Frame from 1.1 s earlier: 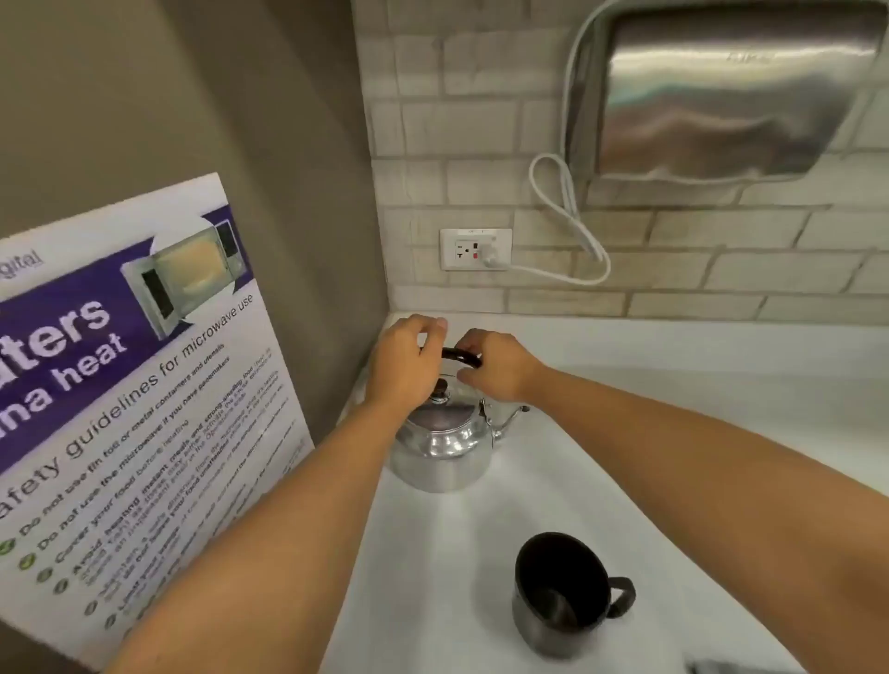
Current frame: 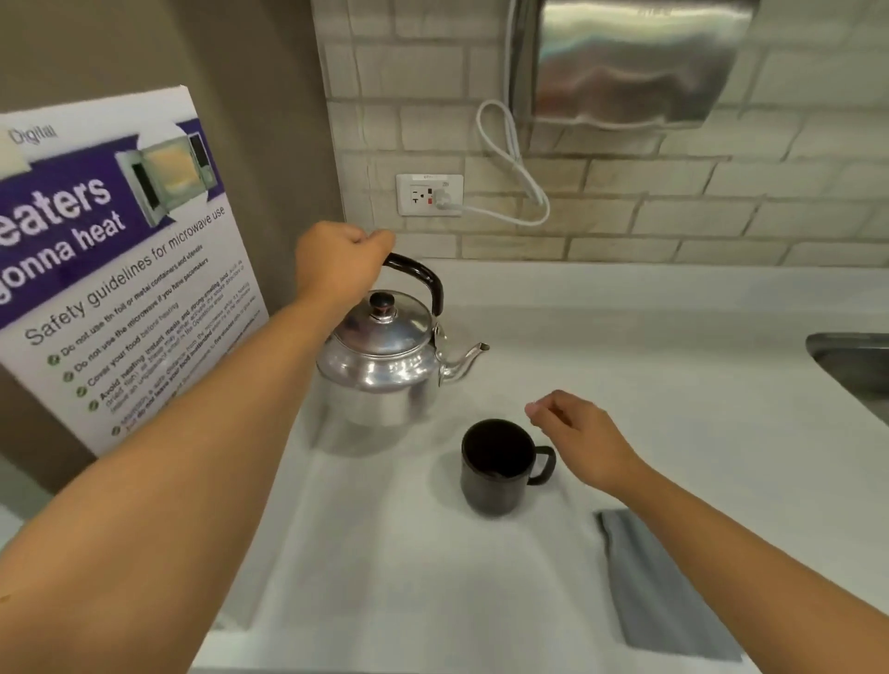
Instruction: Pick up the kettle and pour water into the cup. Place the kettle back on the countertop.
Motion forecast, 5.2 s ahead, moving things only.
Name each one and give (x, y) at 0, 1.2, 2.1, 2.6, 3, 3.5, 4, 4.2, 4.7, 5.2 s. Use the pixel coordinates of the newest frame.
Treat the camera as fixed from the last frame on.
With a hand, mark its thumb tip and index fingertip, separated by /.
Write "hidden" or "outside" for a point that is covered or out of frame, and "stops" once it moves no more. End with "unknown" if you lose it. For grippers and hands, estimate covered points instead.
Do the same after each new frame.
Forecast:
silver kettle with black handle: (381, 361) (382, 403) (378, 387) (380, 386) (387, 401) (388, 413) (396, 374) (406, 361) (405, 353) (407, 351)
left hand: (380, 241)/(363, 268) (432, 282)/(413, 304) (431, 266)/(413, 281) (433, 268)/(414, 282) (432, 272)/(407, 290) (403, 274)/(371, 290) (380, 251)/(359, 274) (394, 255)/(376, 278) (393, 268)/(375, 286) (392, 264)/(390, 293)
right hand: (530, 402)/(529, 420) (547, 429)/(548, 466) (552, 427)/(545, 466) (553, 428)/(549, 465) (555, 428)/(550, 464) (556, 429)/(548, 466) (527, 309)/(520, 328) (437, 278)/(443, 263) (425, 284)/(425, 282) (426, 283)/(423, 283)

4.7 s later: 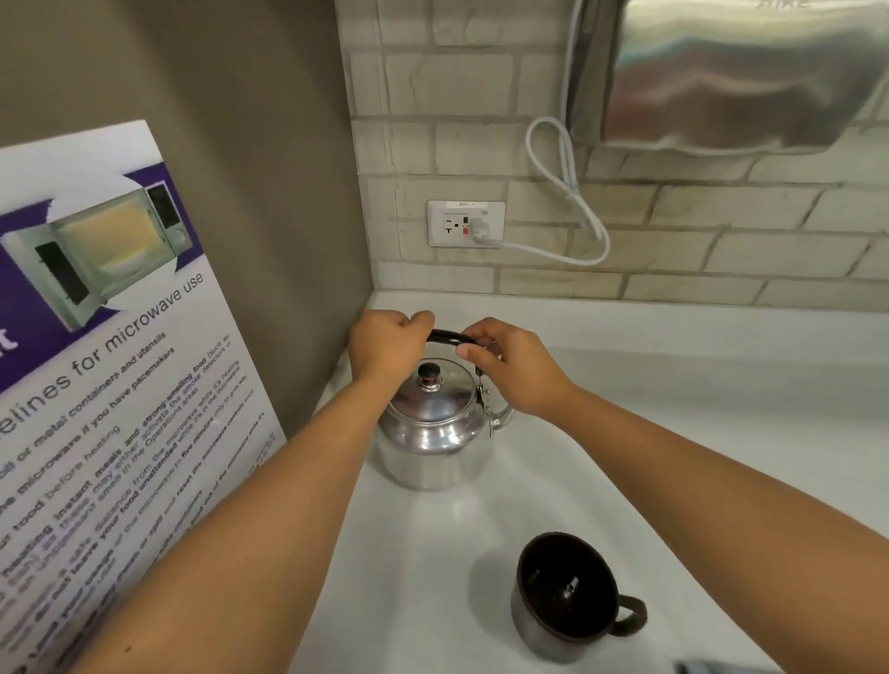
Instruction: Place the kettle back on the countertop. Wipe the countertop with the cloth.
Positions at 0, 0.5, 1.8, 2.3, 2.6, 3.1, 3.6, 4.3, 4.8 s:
gray folded cloth: (722, 668) (722, 668) (722, 668) (722, 668) (722, 668) (703, 608) (527, 472) outside outside
left hand: (421, 321)/(399, 347) (420, 313)/(416, 346) (388, 350)/(402, 348) (452, 343)/(434, 314) (490, 453)/(482, 412) (457, 624)/(443, 561) stops
right hand: (460, 346)/(459, 340) (460, 340)/(456, 338) (477, 349)/(468, 352) (509, 368)/(499, 338) (664, 463)/(637, 434) (697, 618)/(692, 551) (530, 535)/(506, 473) outside outside/(701, 660)

